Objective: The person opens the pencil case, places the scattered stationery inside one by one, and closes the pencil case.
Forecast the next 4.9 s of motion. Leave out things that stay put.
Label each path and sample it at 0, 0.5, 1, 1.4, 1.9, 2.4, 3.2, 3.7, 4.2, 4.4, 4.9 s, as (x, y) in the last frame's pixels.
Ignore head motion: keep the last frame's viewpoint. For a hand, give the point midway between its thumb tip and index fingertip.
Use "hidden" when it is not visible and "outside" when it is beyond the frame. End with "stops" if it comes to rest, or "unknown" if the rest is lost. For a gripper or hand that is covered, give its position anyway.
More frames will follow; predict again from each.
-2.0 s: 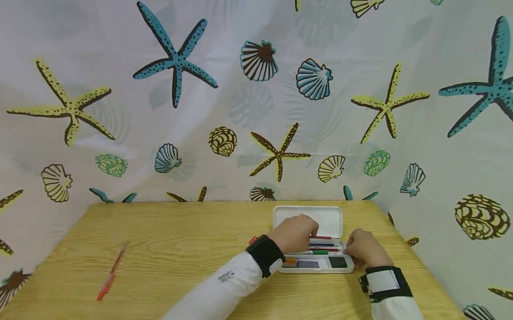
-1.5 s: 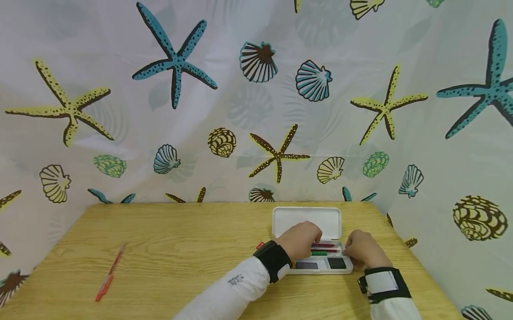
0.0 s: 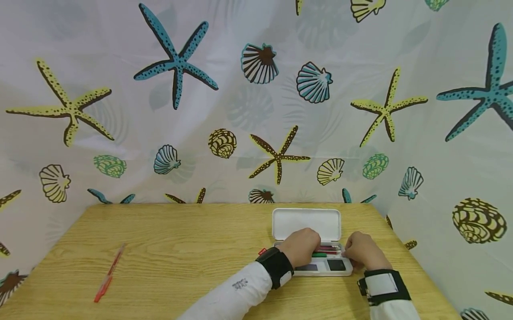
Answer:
red patterned pencil: (321, 249) (318, 249) (306, 248) stops
left hand: (312, 248) (311, 248) (306, 243) (284, 230) (247, 219) (205, 215) (134, 230) (122, 249) (124, 255) (124, 257) (128, 252)

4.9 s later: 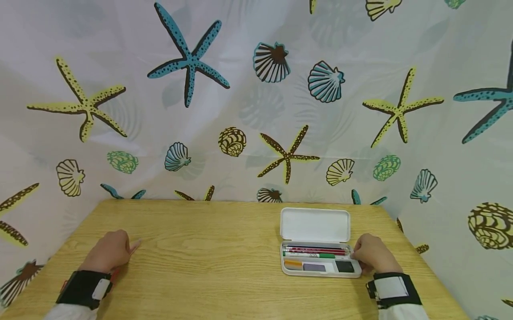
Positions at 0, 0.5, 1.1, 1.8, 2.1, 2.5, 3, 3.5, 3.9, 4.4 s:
red ballpoint pen: (122, 264) (135, 248) (174, 232) (225, 219) (251, 216) (279, 217) (299, 228) (322, 250) (323, 249) (324, 246)
left hand: (139, 247) (143, 244) (180, 231) (229, 217) (252, 215) (280, 215) (300, 225) (315, 247) stops

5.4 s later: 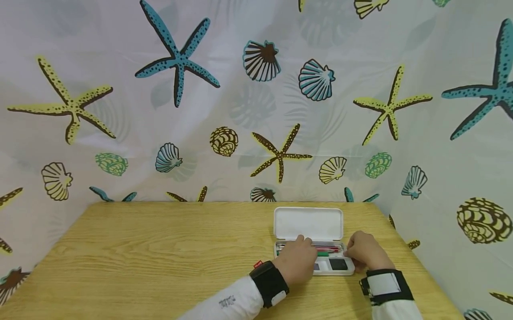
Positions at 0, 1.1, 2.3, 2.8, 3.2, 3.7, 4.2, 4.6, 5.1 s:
red ballpoint pen: (317, 250) (305, 249) hidden hidden hidden hidden hidden hidden hidden
left hand: (310, 257) (289, 215) (296, 243) (298, 254) (297, 257) stops
right hand: (344, 248) (343, 249) (350, 247) (325, 237) (321, 245) stops

